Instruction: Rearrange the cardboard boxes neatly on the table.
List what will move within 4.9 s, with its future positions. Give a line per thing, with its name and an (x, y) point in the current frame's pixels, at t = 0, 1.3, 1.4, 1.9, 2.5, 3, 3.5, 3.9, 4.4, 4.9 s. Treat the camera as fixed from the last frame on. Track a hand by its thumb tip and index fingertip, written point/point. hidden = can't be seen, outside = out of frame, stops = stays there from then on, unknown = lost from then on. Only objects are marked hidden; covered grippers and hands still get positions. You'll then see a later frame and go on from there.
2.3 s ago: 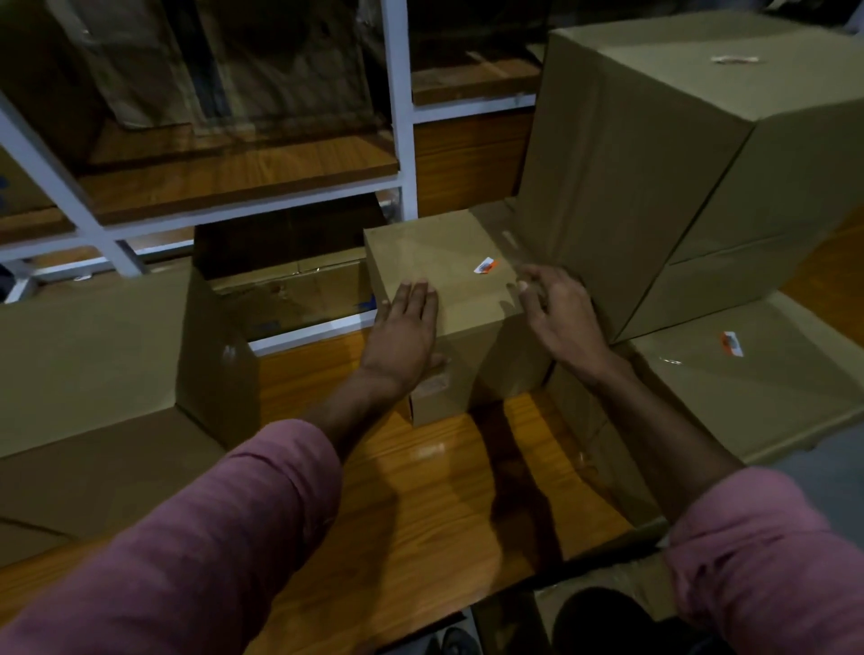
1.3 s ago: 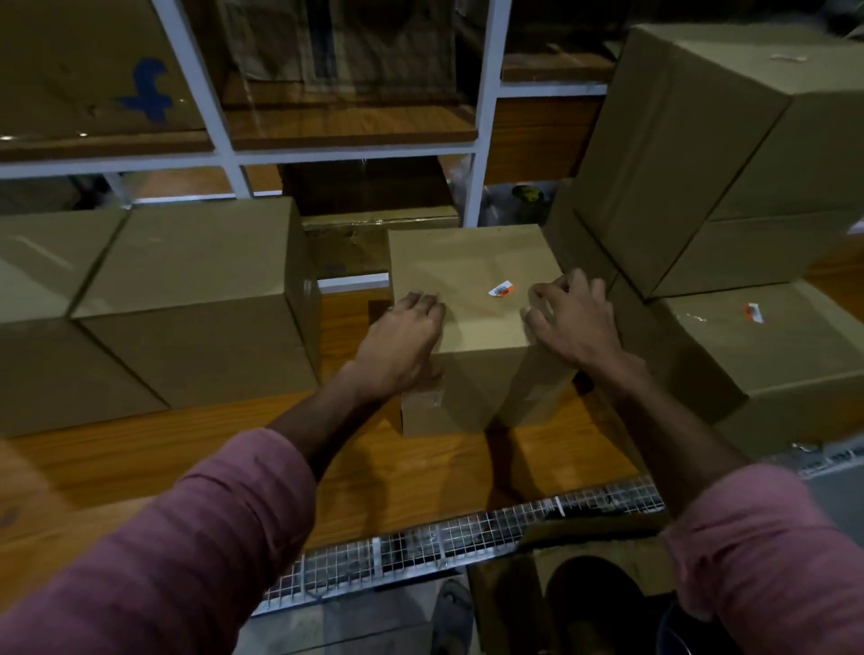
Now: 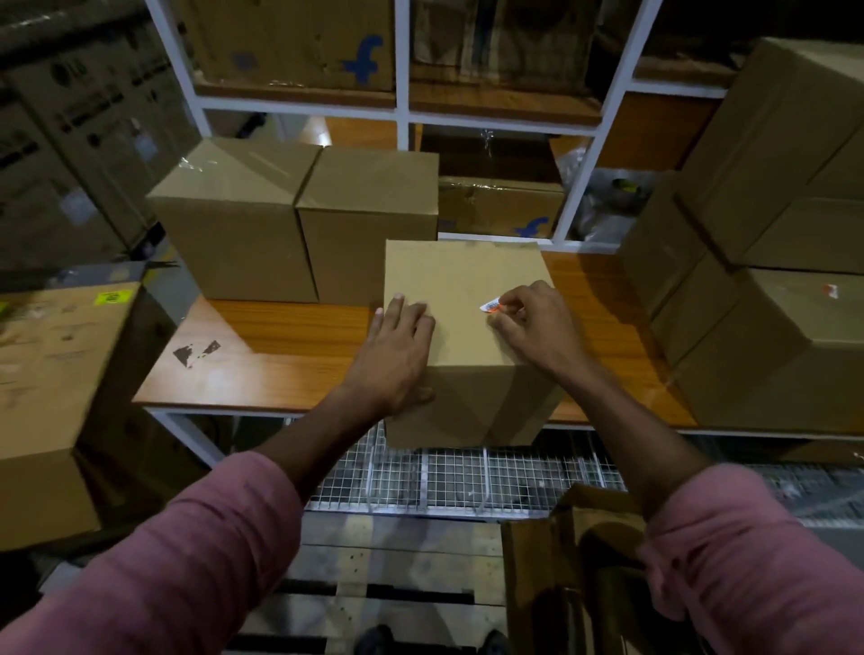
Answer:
small white and orange label: (491, 307) hidden hidden (494, 311) (479, 289) (479, 307) (488, 311) (495, 306) (546, 280) (724, 425)
left hand: (436, 392)/(429, 314) (436, 395)/(410, 302) (436, 395)/(410, 302) (434, 393)/(410, 305) (437, 387)/(412, 300) (438, 386)/(414, 299) (437, 386)/(415, 302) (438, 384)/(416, 300) (487, 381)/(464, 287) (670, 455)/(678, 384)
right hand: (493, 310)/(500, 300) (527, 273)/(521, 276) (530, 269)/(523, 273) (496, 310)/(502, 299) (485, 288)/(487, 289) (484, 304)/(486, 304) (493, 302)/(495, 305) (501, 299)/(503, 302) (566, 278)/(559, 283) (743, 432)/(735, 433)

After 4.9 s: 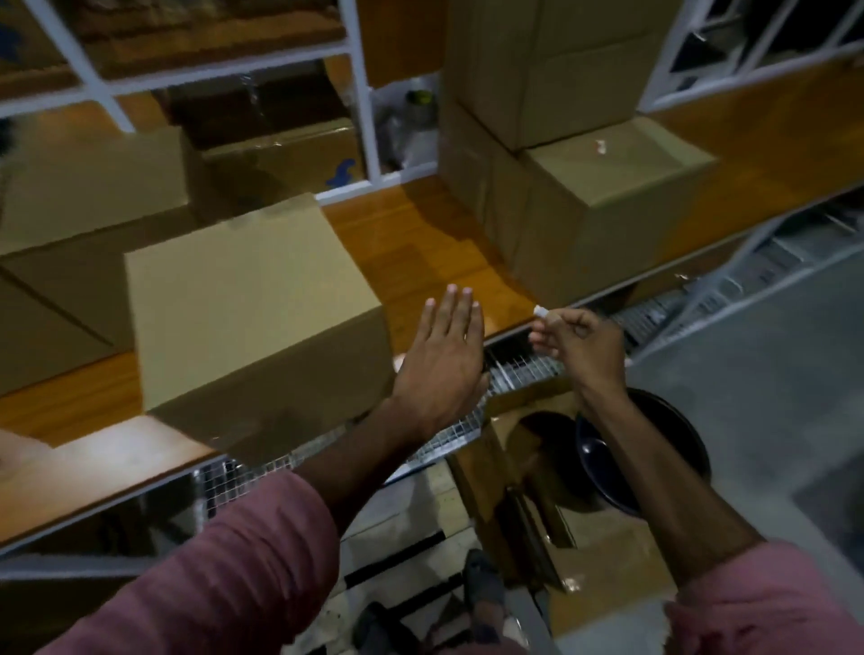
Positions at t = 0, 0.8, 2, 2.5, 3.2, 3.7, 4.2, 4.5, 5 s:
small cardboard box: (259, 331) (259, 331) (259, 331) (259, 331) (310, 301) (339, 273) (318, 227) (292, 197) (268, 174)
small white and orange label: (541, 312) (637, 446) hidden hidden hidden hidden hidden hidden hidden
left hand: (492, 368)/(476, 298) (577, 445)/(571, 398) (493, 368)/(472, 306) (349, 341)/(299, 274) (254, 374)/(223, 302) (299, 330)/(258, 262) (282, 268)/(250, 211) (259, 232)/(203, 168) (220, 221)/(176, 182)
right hand: (547, 317)/(544, 319) (648, 455)/(642, 453) (521, 321)/(512, 316) (411, 274)/(387, 266) (347, 328)/(344, 274) (381, 298)/(375, 231) (360, 243)/(351, 186) (332, 210)/(324, 159) (303, 192)/(303, 148)

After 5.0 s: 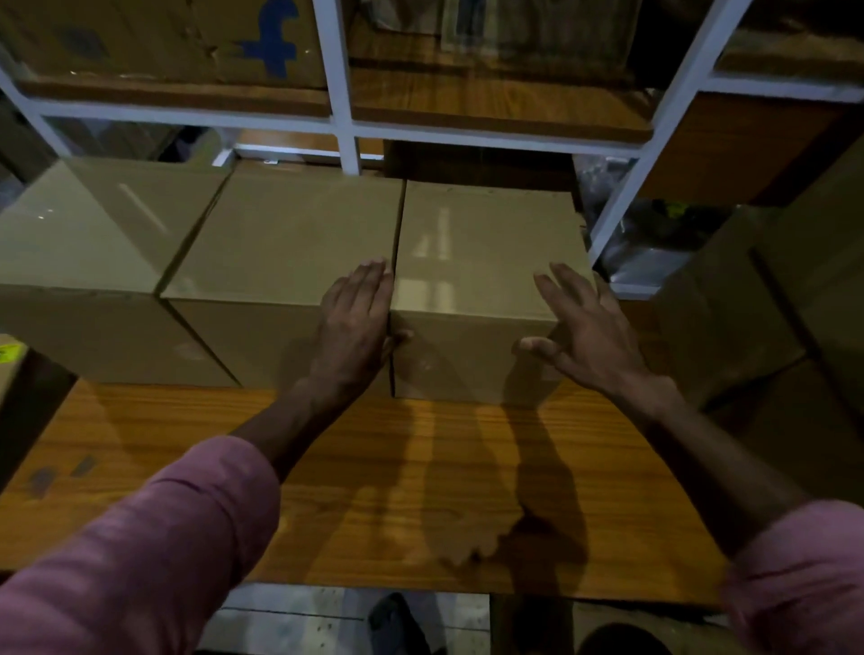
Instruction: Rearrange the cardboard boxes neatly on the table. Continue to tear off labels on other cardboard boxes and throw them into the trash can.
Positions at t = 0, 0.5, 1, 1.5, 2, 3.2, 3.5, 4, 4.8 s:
larger cardboard box with side seam: (823, 277) (823, 277) (823, 277) (823, 277) (823, 277) outside outside outside outside
left hand: (408, 329)/(383, 271) (404, 331)/(395, 274) (486, 334)/(444, 253) (832, 432)/(840, 303) outside outside outside outside outside
right hand: (520, 336)/(541, 275) (517, 336)/(537, 272) (569, 303)/(581, 266) outside outside outside outside outside outside

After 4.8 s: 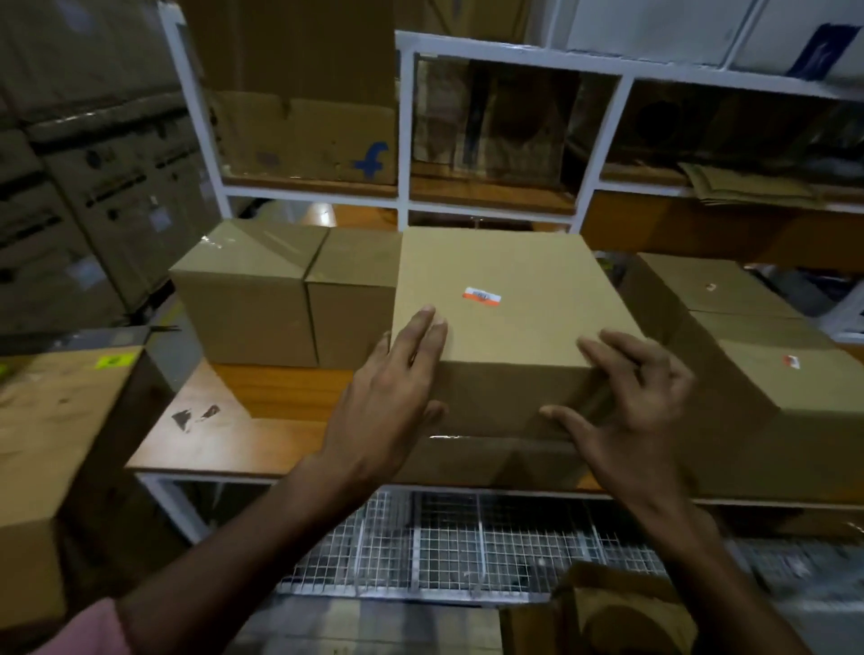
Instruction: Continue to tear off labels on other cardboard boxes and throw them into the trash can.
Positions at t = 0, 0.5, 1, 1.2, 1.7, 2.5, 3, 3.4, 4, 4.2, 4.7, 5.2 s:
larger cardboard box with side seam: (502, 344) (426, 393) (420, 376) (420, 375) (414, 371) stops
small white and orange label: (482, 297) (482, 297) (482, 297) (482, 297) hidden hidden hidden (398, 313) (377, 317) (360, 323) (375, 328) (373, 316)
left hand: (435, 413)/(435, 323) (376, 439)/(363, 365) (360, 441)/(356, 373) (362, 437)/(354, 369) (364, 431)/(349, 368) stops
right hand: (547, 413)/(584, 344) (461, 442)/(479, 385) (450, 379)/(463, 379) (425, 356)/(427, 356) (392, 334)/(400, 338) (390, 339)/(396, 340) (412, 325)/(406, 334) (436, 317)/(435, 322) (412, 323)/(416, 326) (397, 331)/(402, 335) (413, 334)/(415, 337) (410, 320)/(413, 325)

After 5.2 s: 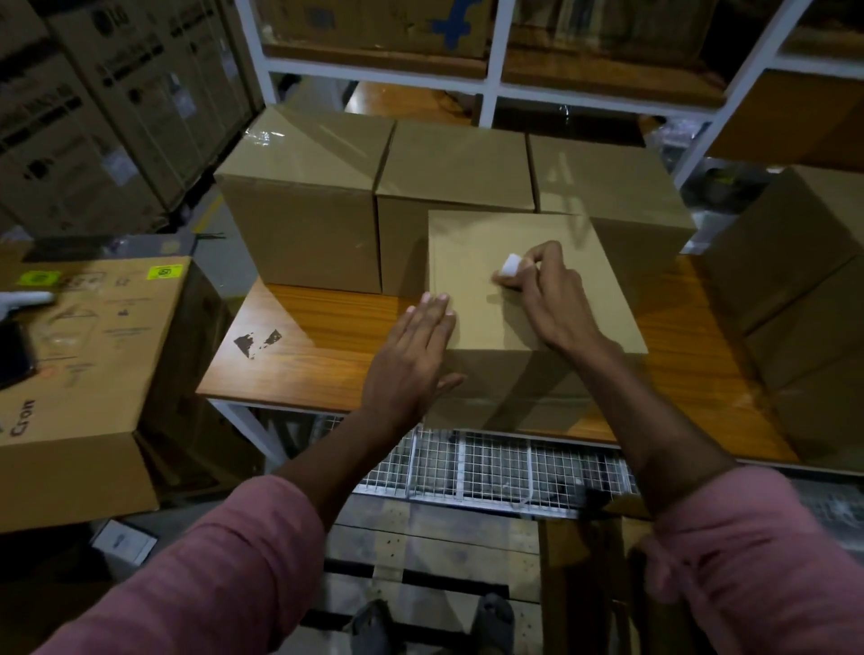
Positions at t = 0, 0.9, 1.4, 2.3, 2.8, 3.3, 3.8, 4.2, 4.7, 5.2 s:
larger cardboard box with side seam: (517, 317) (517, 317) (517, 317) (517, 317) (517, 317) (517, 317) (517, 317) (517, 317) (503, 323) (477, 337)
small white and orange label: (512, 265) (562, 283) (748, 418) outside hidden hidden hidden hidden hidden hidden
left hand: (456, 379)/(442, 313) (461, 371)/(450, 306) (633, 448)/(638, 410) outside/(857, 632) outside/(853, 621) (832, 624)/(834, 571) (747, 467)/(734, 407) (572, 396)/(567, 325) (455, 375)/(458, 294) (432, 388)/(432, 309)
right hand: (526, 258)/(525, 263) (585, 284)/(574, 288) (760, 429)/(752, 428) outside outside outside (830, 456)/(807, 439) (643, 378)/(635, 334) (556, 377)/(556, 310) (517, 400)/(540, 320)

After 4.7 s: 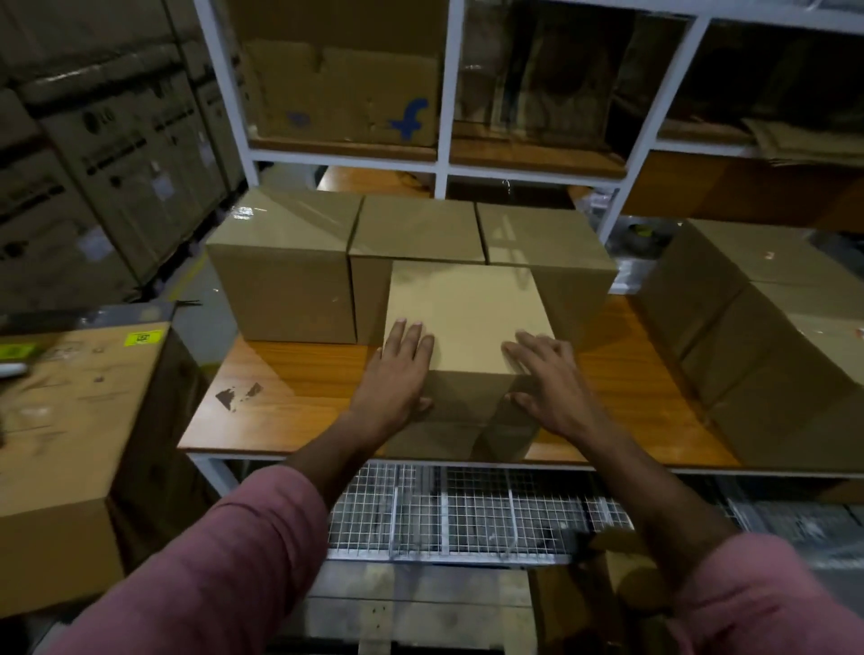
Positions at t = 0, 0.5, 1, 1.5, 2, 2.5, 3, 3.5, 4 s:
larger cardboard box with side seam: (466, 354) (447, 365) (411, 401) (278, 276) (242, 142) (263, 150) (261, 144) (255, 142) (248, 139)
left hand: (428, 403)/(425, 330) (407, 414)/(403, 344) (374, 447)/(364, 372) (190, 335)/(164, 230) (166, 145)/(148, 58) (217, 177)/(184, 69) (221, 173)/(191, 70) (220, 170)/(185, 64) (211, 158)/(185, 66)
right hand: (514, 397)/(508, 339) (483, 419)/(496, 348) (465, 444)/(459, 380) (341, 331)/(337, 242) (265, 156)/(270, 79) (276, 147)/(284, 79) (279, 143)/(283, 74) (279, 146)/(281, 75) (283, 127)/(276, 69)

